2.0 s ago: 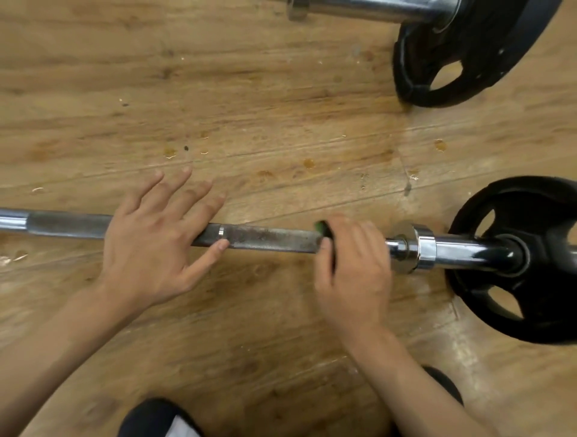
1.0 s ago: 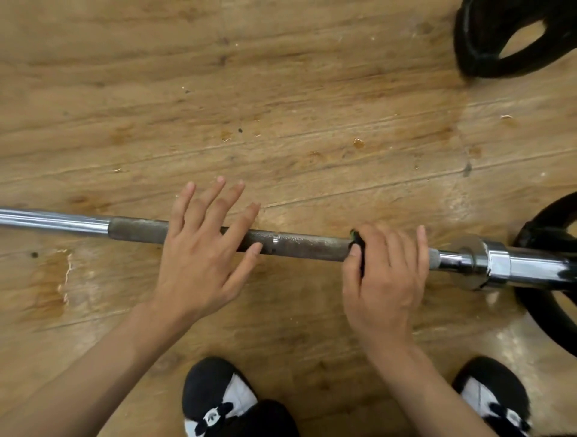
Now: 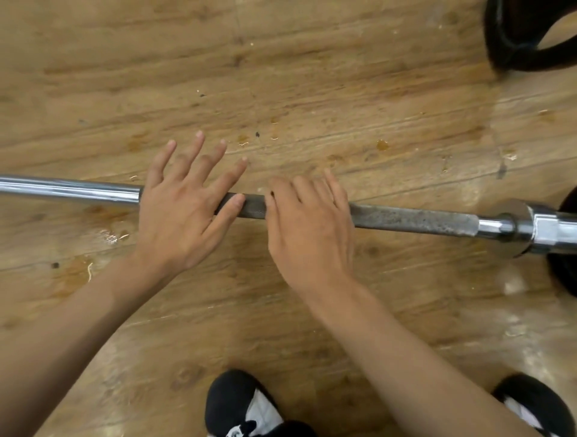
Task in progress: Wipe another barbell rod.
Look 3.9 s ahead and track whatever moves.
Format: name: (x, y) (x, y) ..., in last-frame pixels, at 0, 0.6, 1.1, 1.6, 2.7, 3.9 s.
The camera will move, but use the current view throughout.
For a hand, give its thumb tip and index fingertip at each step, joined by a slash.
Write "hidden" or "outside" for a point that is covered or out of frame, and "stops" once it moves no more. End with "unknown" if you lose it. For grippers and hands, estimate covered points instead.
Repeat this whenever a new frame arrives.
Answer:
green and black scouring sponge: (298, 207) (364, 175) (324, 150) (290, 139) (292, 176) (456, 301)
steel barbell with black plates: (257, 206) (269, 171) (258, 148) (254, 140) (264, 178) (316, 298)
left hand: (240, 187)/(238, 154) (246, 146)/(239, 118) (250, 135)/(246, 96) (257, 134)/(254, 98) (254, 180)/(248, 130) (250, 289)/(251, 233)
right hand: (280, 194)/(279, 193) (360, 170)/(360, 157) (320, 144)/(321, 133) (289, 141)/(292, 121) (287, 174)/(289, 161) (442, 294)/(439, 279)

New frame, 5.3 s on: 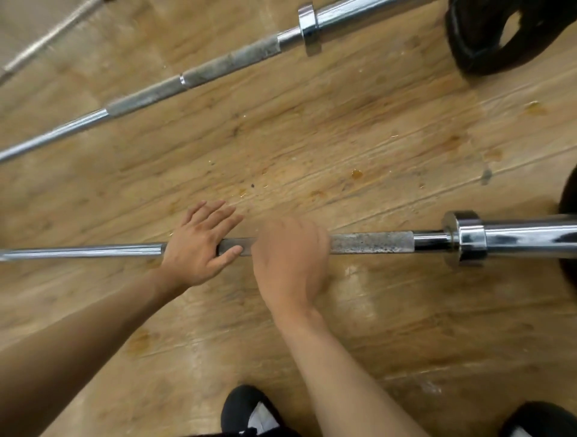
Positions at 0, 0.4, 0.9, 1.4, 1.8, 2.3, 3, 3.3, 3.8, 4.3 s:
green and black scouring sponge: (288, 241) (296, 230) (300, 219) (284, 204) (216, 212) (269, 208) (188, 224) (295, 225) (297, 243) (280, 254)
steel barbell with black plates: (243, 247) (203, 236) (187, 230) (198, 222) (193, 217) (199, 219) (170, 232) (188, 236) (192, 252) (185, 260)
left hand: (246, 241)/(239, 219) (221, 239)/(232, 209) (172, 229)/(180, 203) (173, 213)/(176, 187) (174, 208)/(179, 185) (171, 211)/(178, 187) (169, 224)/(173, 201) (170, 229)/(169, 206) (166, 247)/(167, 222) (168, 254)/(169, 230)
right hand: (268, 232)/(272, 236) (275, 220)/(277, 221) (281, 207)/(286, 200) (273, 195)/(285, 194) (202, 210)/(208, 198) (257, 204)/(261, 195) (173, 229)/(181, 214) (287, 221)/(297, 209) (288, 239)/(299, 229) (269, 259)/(281, 242)

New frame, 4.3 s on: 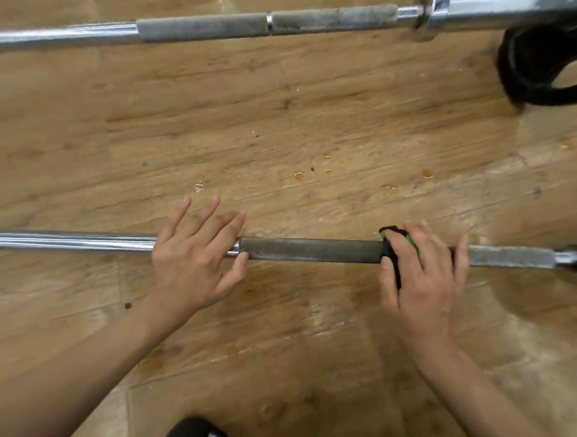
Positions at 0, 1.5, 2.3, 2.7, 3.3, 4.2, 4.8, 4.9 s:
green and black scouring sponge: (402, 248) (294, 234) (344, 253) (340, 290) (344, 337) (279, 304) (267, 263) (237, 252)
steel barbell with black plates: (266, 249) (232, 235) (220, 252) (217, 289) (222, 337) (224, 303) (221, 262) (199, 253)
left hand: (241, 240)/(235, 209) (192, 231)/(193, 177) (192, 268)/(198, 202) (184, 312)/(190, 237) (171, 364)/(186, 285) (183, 324)/(194, 255) (196, 275)/(199, 214) (197, 265)/(200, 208)
right hand: (393, 252)/(396, 234) (302, 247)/(279, 212) (343, 263)/(332, 222) (348, 303)/(324, 262) (351, 341)/(326, 302) (282, 310)/(258, 273) (261, 274)/(245, 238) (230, 265)/(218, 228)

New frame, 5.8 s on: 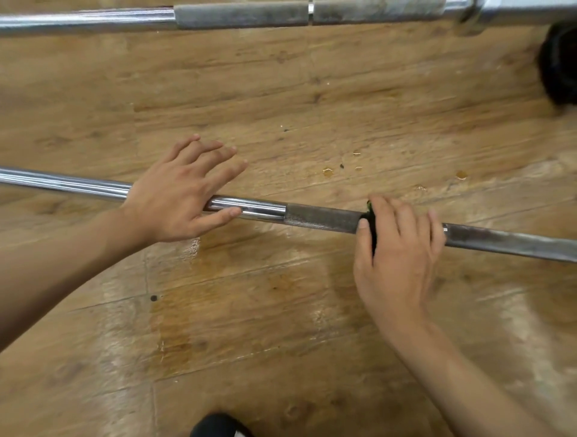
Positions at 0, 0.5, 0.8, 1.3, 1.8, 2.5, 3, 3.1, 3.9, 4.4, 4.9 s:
green and black scouring sponge: (377, 223) (446, 225) (325, 215) (366, 229) (400, 225) (383, 203) (321, 190) (293, 191) (287, 177) (283, 164) (293, 166)
steel barbell with black plates: (266, 211) (283, 210) (274, 216) (294, 227) (312, 224) (326, 203) (273, 196) (247, 193) (193, 177) (156, 173) (178, 168)
left hand: (239, 202)/(237, 156) (243, 205)/(237, 160) (244, 214)/(231, 168) (243, 222)/(226, 174) (242, 215)/(225, 166) (314, 204)/(297, 165) (282, 191)/(268, 140) (257, 195)/(250, 146) (157, 169)/(168, 147) (163, 168)/(171, 143) (153, 182)/(182, 146)
right hand: (368, 219)/(374, 200) (438, 220)/(443, 206) (306, 207)/(305, 196) (342, 217)/(338, 213) (384, 208)/(377, 207) (366, 204)/(366, 193) (302, 190)/(304, 181) (274, 188)/(277, 179) (255, 180)/(285, 166) (277, 154)/(287, 147) (278, 159)/(297, 141)

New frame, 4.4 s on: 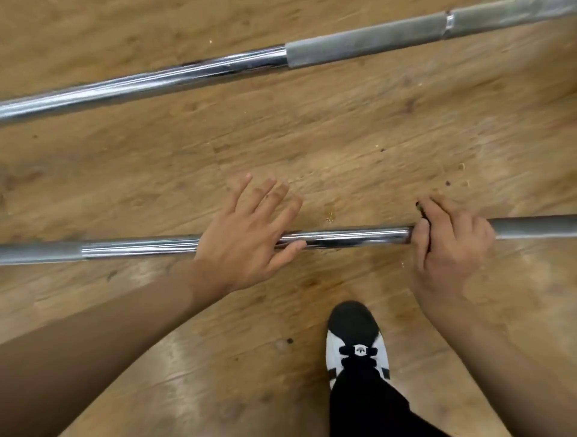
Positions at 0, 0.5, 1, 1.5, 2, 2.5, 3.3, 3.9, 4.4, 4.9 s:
green and black scouring sponge: (431, 222) (443, 224) (463, 226) (479, 224) (519, 220) (482, 226) (462, 257) (392, 277) (367, 254) (346, 229)
steel barbell with black plates: (288, 241) (315, 236) (317, 235) (298, 234) (326, 233) (332, 238) (313, 265) (315, 284) (310, 259) (308, 233)
left hand: (299, 238)/(287, 199) (303, 261)/(310, 208) (300, 271)/(310, 214) (300, 269)/(311, 214) (303, 258)/(310, 210) (305, 235)/(298, 209) (306, 250)/(286, 209) (305, 266)/(286, 223) (301, 240)/(285, 199) (299, 214)/(285, 178)
right hand: (428, 215)/(425, 197) (430, 220)/(441, 193) (462, 231)/(468, 210) (483, 222)/(487, 206) (523, 216)/(521, 202) (479, 226)/(479, 208) (460, 249)/(458, 236) (369, 268)/(371, 247) (350, 254)/(355, 229) (335, 237)/(338, 211)

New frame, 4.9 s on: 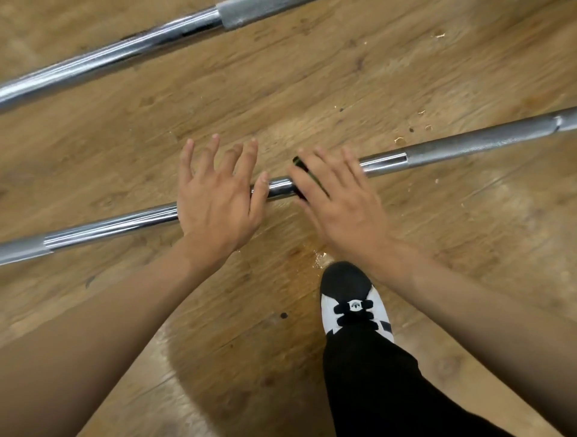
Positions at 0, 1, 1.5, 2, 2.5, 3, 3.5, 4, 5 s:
green and black scouring sponge: (311, 177) (320, 201) (327, 236) (360, 275) (375, 271) (387, 218) (361, 177) (392, 144) (411, 181)
steel barbell with black plates: (275, 189) (281, 216) (290, 252) (298, 296) (304, 292) (293, 249) (278, 203) (281, 181) (276, 216)
left hand: (260, 168)/(244, 140) (273, 201)/(254, 167) (281, 241)/(261, 201) (290, 286)/(273, 244) (291, 285)/(271, 243) (279, 236)/(258, 203) (279, 190)/(249, 159) (274, 164)/(244, 140) (284, 200)/(252, 168)
right hand: (302, 187)/(300, 160) (310, 209)/(308, 171) (317, 237)/(316, 220) (349, 267)/(345, 255) (363, 270)/(358, 246) (377, 223)/(368, 194) (345, 187)/(342, 155) (372, 157)/(388, 123) (403, 172)/(405, 159)

